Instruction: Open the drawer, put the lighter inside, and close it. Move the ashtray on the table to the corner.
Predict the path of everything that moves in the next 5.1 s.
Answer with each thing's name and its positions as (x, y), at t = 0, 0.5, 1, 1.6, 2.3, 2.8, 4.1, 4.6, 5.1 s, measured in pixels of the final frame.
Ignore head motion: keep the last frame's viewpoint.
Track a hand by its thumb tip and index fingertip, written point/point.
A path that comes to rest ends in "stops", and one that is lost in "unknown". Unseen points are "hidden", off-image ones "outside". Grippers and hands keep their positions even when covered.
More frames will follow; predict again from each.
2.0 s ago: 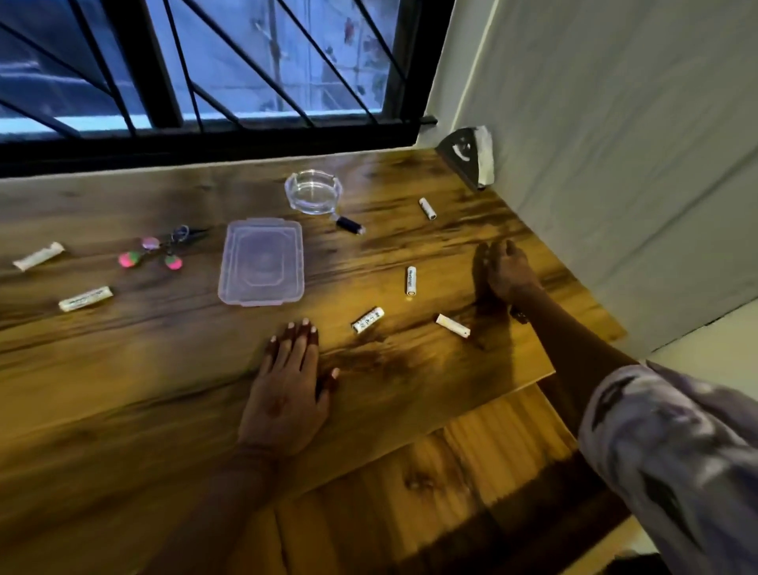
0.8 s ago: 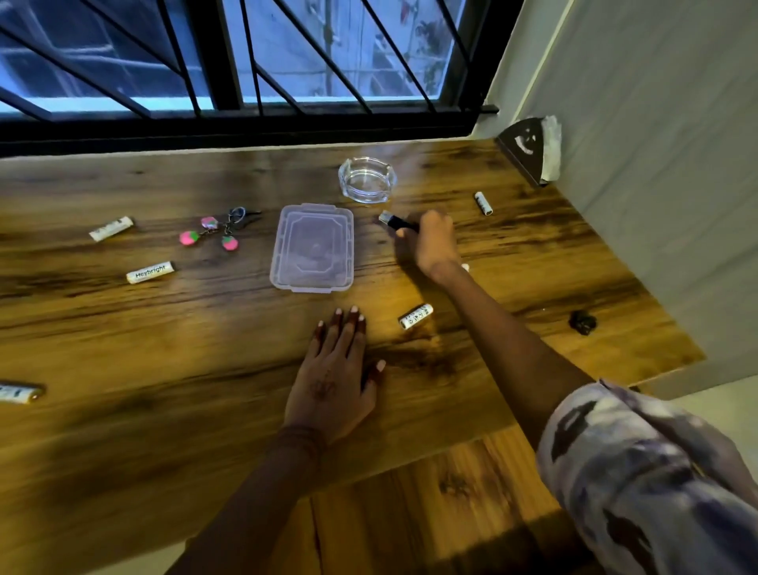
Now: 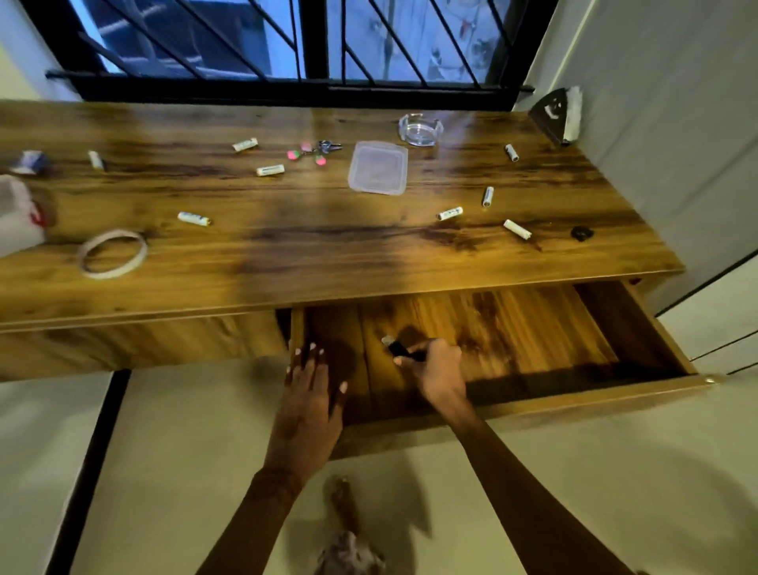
black lighter with metal tip: (400, 349) (378, 354) (380, 356) (380, 356) hidden hidden hidden hidden hidden
wooden drawer: (491, 356) (491, 356) (491, 356) (487, 353) (474, 322) (479, 312) hidden hidden hidden
glass ashtray: (420, 129) (420, 129) (420, 129) (420, 129) (420, 129) (420, 129) (420, 129) (420, 130) (473, 108)
left hand: (344, 381)/(322, 363) (332, 396)/(319, 376) (333, 398)/(320, 379) (388, 443)/(329, 346) (365, 342)/(330, 270) (338, 335)/(329, 280) (404, 135)/(380, 104) (407, 147)/(403, 131) (460, 121)/(457, 105)
right hand: (399, 359)/(407, 351) (374, 360)/(393, 348) (409, 342)/(412, 337) (411, 435)/(443, 330) (393, 333)/(408, 256) (398, 325)/(412, 273) (426, 136)/(441, 130) (411, 145)/(431, 133) (467, 125)/(484, 109)

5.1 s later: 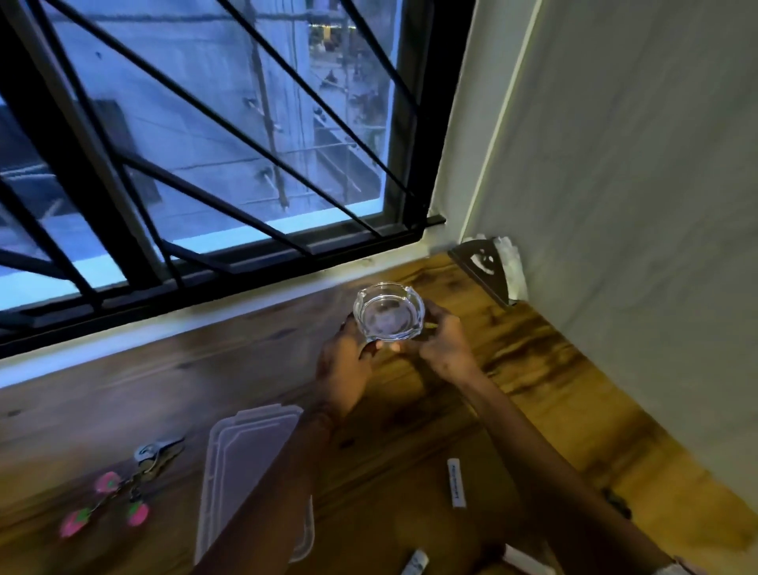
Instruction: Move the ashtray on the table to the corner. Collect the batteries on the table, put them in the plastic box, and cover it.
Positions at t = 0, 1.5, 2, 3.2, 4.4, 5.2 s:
glass ashtray: (388, 312) (449, 284) stops
left hand: (376, 342)/(364, 310) (415, 332)/(379, 302) outside/(97, 548) unknown
right hand: (388, 349)/(404, 306) (434, 334)/(437, 285) (246, 519)/(258, 454) unknown

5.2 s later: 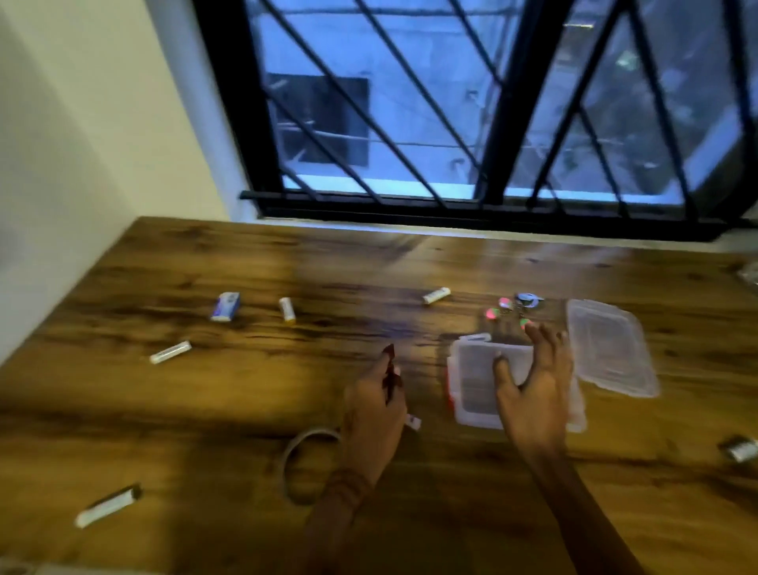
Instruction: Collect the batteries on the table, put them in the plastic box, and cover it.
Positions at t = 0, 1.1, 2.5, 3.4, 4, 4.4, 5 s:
white battery: (475, 339) (475, 339) (475, 339) (475, 339) (475, 339) (465, 336) (511, 373)
white battery: (411, 421) (411, 421) (411, 421) (407, 407) (405, 399) (414, 321) hidden
white battery: (287, 309) (287, 309) (285, 336) (474, 372) (468, 388) stops
white battery: (171, 352) (166, 362) (312, 330) (484, 371) (492, 394) stops
white battery: (108, 506) outside hidden (461, 391) stops
left hand: (396, 365)/(392, 337) (160, 426)/(145, 397) (174, 392)/(176, 372) (439, 369)/(445, 343) (400, 398)/(409, 384) (416, 321)/(410, 318) (439, 294)/(429, 289)
right hand: (503, 352)/(531, 327) (171, 372)/(149, 346) (280, 340)/(287, 327) (469, 382)/(471, 368) (491, 327)/(481, 316) (476, 336)/(466, 334) (510, 375)/(517, 366)

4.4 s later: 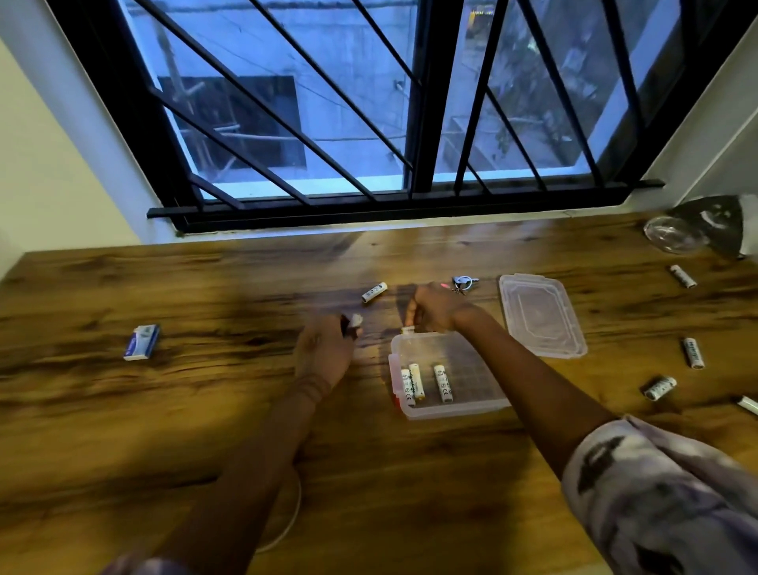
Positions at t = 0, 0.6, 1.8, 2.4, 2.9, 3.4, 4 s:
white battery: (661, 388) (661, 388) (661, 388) (559, 355) (468, 367) (479, 368) (492, 370)
white battery: (410, 328) (458, 357) (469, 378) stops
white battery: (354, 322) hidden (436, 363) (437, 374) stops
left hand: (356, 322)/(350, 320) (378, 291)/(368, 287) (446, 357)/(427, 348) (402, 371)/(398, 340) (403, 377)/(393, 331) (533, 359)/(538, 336) (722, 353)/(685, 340)
right hand: (420, 327)/(409, 326) (455, 361)/(461, 351) (593, 359)/(592, 350) (547, 360)/(543, 338) (467, 362)/(460, 355) (670, 394)/(673, 372) outside/(757, 378)

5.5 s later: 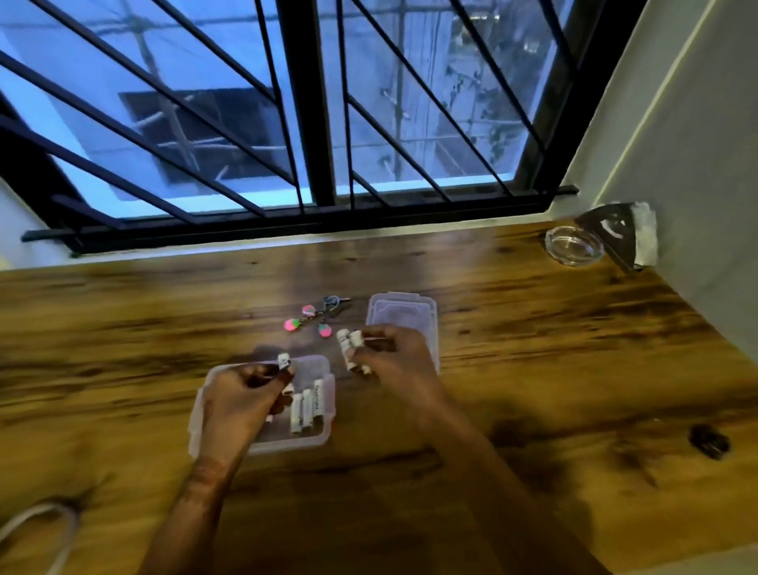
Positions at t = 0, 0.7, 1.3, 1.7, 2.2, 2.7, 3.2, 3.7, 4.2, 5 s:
clear plastic box with red latches: (263, 405) (263, 405) (266, 408) (265, 409) (252, 423) (258, 414) (260, 417) (260, 416) (389, 361) (695, 313)
clear plastic lid: (405, 326) (405, 326) (397, 339) (332, 292) (273, 402) (272, 395) (274, 399) (273, 400) (395, 350) (690, 309)
left hand: (291, 368)/(289, 377) (250, 379)/(254, 386) (186, 415)/(192, 386) (187, 414)/(196, 386) (199, 404)/(206, 402) (207, 400)/(209, 402) (210, 407)/(200, 394) (210, 408)/(204, 382) (349, 344)/(346, 317) (677, 328)/(639, 291)
right hand: (348, 356)/(348, 336) (291, 371)/(291, 358) (377, 388)/(368, 370) (363, 322)/(353, 311) (320, 359)/(307, 353) (301, 384)/(319, 374) (311, 391)/(325, 383) (313, 390)/(325, 387) (441, 350)/(448, 365) (729, 322)/(725, 342)

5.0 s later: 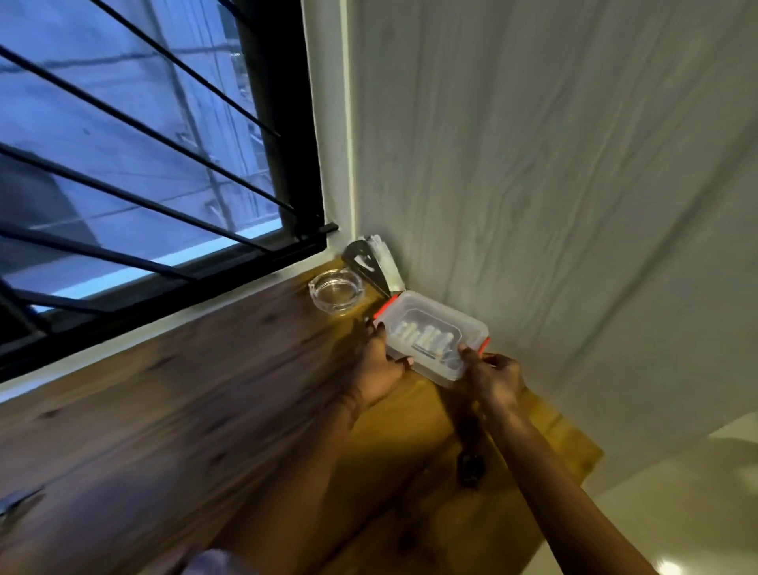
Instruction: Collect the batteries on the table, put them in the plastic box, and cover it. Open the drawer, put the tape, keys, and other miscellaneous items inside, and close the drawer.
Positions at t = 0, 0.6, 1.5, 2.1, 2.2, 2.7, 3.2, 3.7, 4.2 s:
clear plastic box with red latches: (430, 340) (431, 321) (409, 323) stops
clear plastic lid: (432, 332) (434, 315) (404, 319) stops
left hand: (421, 361)/(392, 326) (416, 333)/(385, 294) outside unknown
right hand: (454, 340)/(460, 358) (451, 330)/(454, 343) outside unknown

